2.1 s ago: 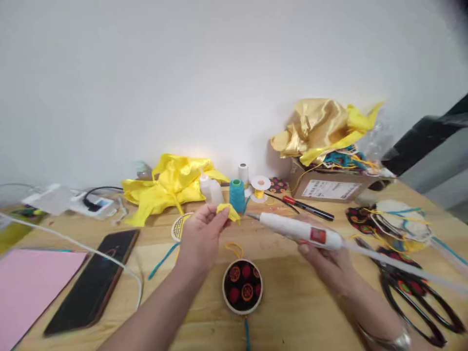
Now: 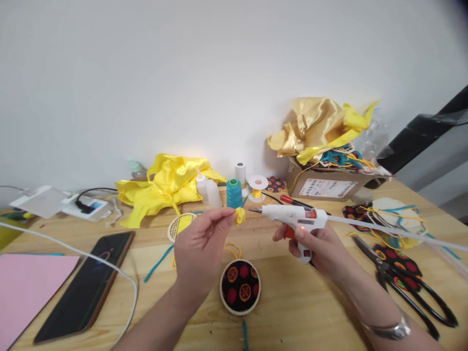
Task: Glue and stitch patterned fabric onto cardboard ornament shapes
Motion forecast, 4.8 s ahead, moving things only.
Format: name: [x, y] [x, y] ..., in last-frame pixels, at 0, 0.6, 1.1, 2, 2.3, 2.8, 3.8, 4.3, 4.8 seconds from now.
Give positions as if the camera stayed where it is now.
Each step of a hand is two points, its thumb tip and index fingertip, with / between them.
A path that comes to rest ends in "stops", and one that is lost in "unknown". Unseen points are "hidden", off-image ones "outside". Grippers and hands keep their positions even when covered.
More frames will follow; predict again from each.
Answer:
white hot glue gun: [295, 216] [290, 231] [285, 229] [284, 228] [283, 229] [285, 232] [282, 272] [289, 253] [288, 225]
small yellow fabric scrap: [240, 214] [267, 220] [261, 215] [270, 231] [269, 232] [248, 216] [252, 239] [242, 230] [223, 247]
left hand: [232, 216]/[234, 211] [268, 234]/[281, 232] [255, 228]/[265, 225] [272, 240]/[268, 226] [263, 234]/[269, 230] [236, 225]/[242, 216] [243, 238]/[253, 233] [234, 236]/[245, 230] [222, 243]/[223, 248]
right hand: [293, 230]/[283, 227] [274, 247]/[276, 252] [276, 249]/[272, 247] [273, 248]/[279, 255] [272, 250]/[271, 252] [278, 249]/[272, 246] [280, 252]/[279, 259] [282, 244]/[284, 249] [284, 227]/[296, 239]

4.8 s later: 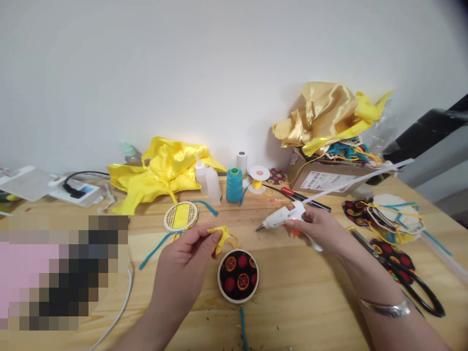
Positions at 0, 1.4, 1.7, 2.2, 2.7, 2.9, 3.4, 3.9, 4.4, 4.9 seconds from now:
white hot glue gun: [288, 216] [279, 212] stops
small yellow fabric scrap: [221, 237] [241, 247] [245, 255] [338, 241] [417, 273] stops
left hand: [221, 233]/[222, 237] [238, 245]/[240, 243] [239, 251]/[241, 248] [221, 234]/[227, 228] [225, 235]/[228, 229] [227, 239]/[226, 226] [223, 234]/[224, 223] [222, 235]/[224, 224] [220, 232]/[224, 224] [235, 286]/[230, 244]
right hand: [284, 219]/[296, 230] [238, 244]/[232, 232] [247, 249]/[242, 260] [327, 251]/[318, 237] unknown

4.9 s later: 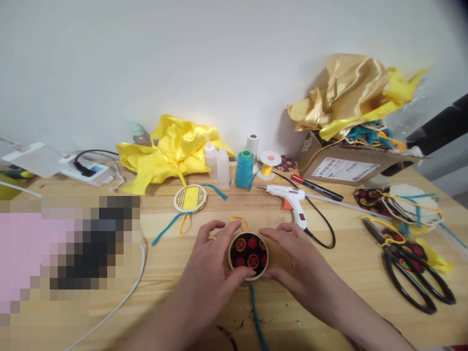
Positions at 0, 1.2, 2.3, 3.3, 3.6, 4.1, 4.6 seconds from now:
right hand: [268, 265]/[256, 237] [259, 272]/[251, 236] [259, 272]/[250, 237] [259, 272]/[249, 236] [306, 260]/[286, 238] [338, 316]/[313, 314] outside

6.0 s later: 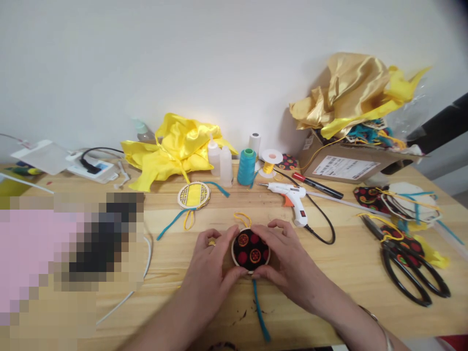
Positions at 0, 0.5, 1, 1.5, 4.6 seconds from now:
round ornament with patterned fabric: [251, 250] [251, 249] [251, 250] [252, 246] [253, 223]
left hand: [240, 262]/[239, 228] [239, 261]/[239, 229] [239, 265]/[235, 228] [239, 256]/[241, 225] [245, 233]/[247, 221]
right hand: [257, 271]/[251, 232] [256, 269]/[250, 232] [264, 276]/[265, 227] [270, 261]/[262, 232] unknown

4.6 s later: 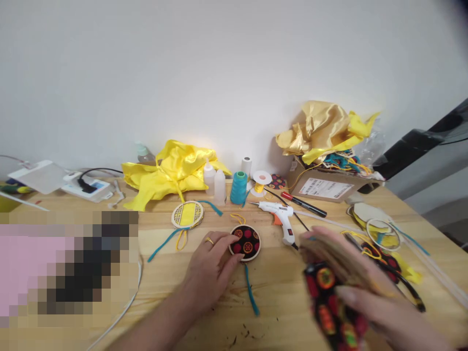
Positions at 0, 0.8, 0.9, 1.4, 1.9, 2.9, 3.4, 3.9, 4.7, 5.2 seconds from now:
pale flat ornament backing: hidden hidden hidden [289, 257] [289, 257] [297, 262] [301, 258] [261, 269] [254, 276] [257, 280]
thin pale ornament frame: hidden hidden hidden hidden hidden hidden [316, 271] [277, 286] [257, 301] [244, 310]
teal and yellow cord: hidden hidden hidden hidden hidden hidden hidden [264, 245] [264, 254] [268, 256]
yellow cord loop: hidden [290, 281] [289, 277] [294, 279] [284, 278] [346, 225] stops
left hand: [237, 253]/[239, 240] [238, 253]/[241, 241] [238, 253]/[241, 241] [238, 254]/[240, 241] [237, 254]/[240, 242] [238, 255]/[241, 243] [237, 255]/[241, 242] [247, 273]/[261, 250] [252, 271]/[261, 264] [250, 269]/[258, 264]

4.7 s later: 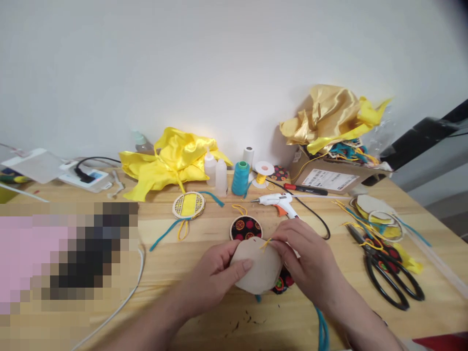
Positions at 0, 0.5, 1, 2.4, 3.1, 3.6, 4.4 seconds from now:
pale flat ornament backing: [257, 265] [260, 269] [253, 267] [236, 249] [220, 225] [229, 228] [223, 235]
thin pale ornament frame: [260, 289] [246, 298] hidden hidden [226, 255] [229, 248] [231, 247]
pale flat ornament backing: hidden hidden hidden [299, 255] [299, 255] [299, 253] [341, 245]
teal and yellow cord: [268, 243] [273, 245] [279, 245] hidden [354, 219] [358, 228] [358, 228]
left hand: [254, 260]/[263, 253] [253, 258]/[260, 253] [249, 254]/[254, 244] [237, 241]/[239, 246] [215, 219]/[218, 224] [223, 224]/[229, 214] [222, 227]/[229, 223]
right hand: [276, 241]/[269, 246] [273, 239]/[270, 249] [269, 247]/[267, 248] [239, 293]/[239, 306] [362, 225]/[354, 216] [294, 262]/[295, 231] [331, 248]/[338, 226]

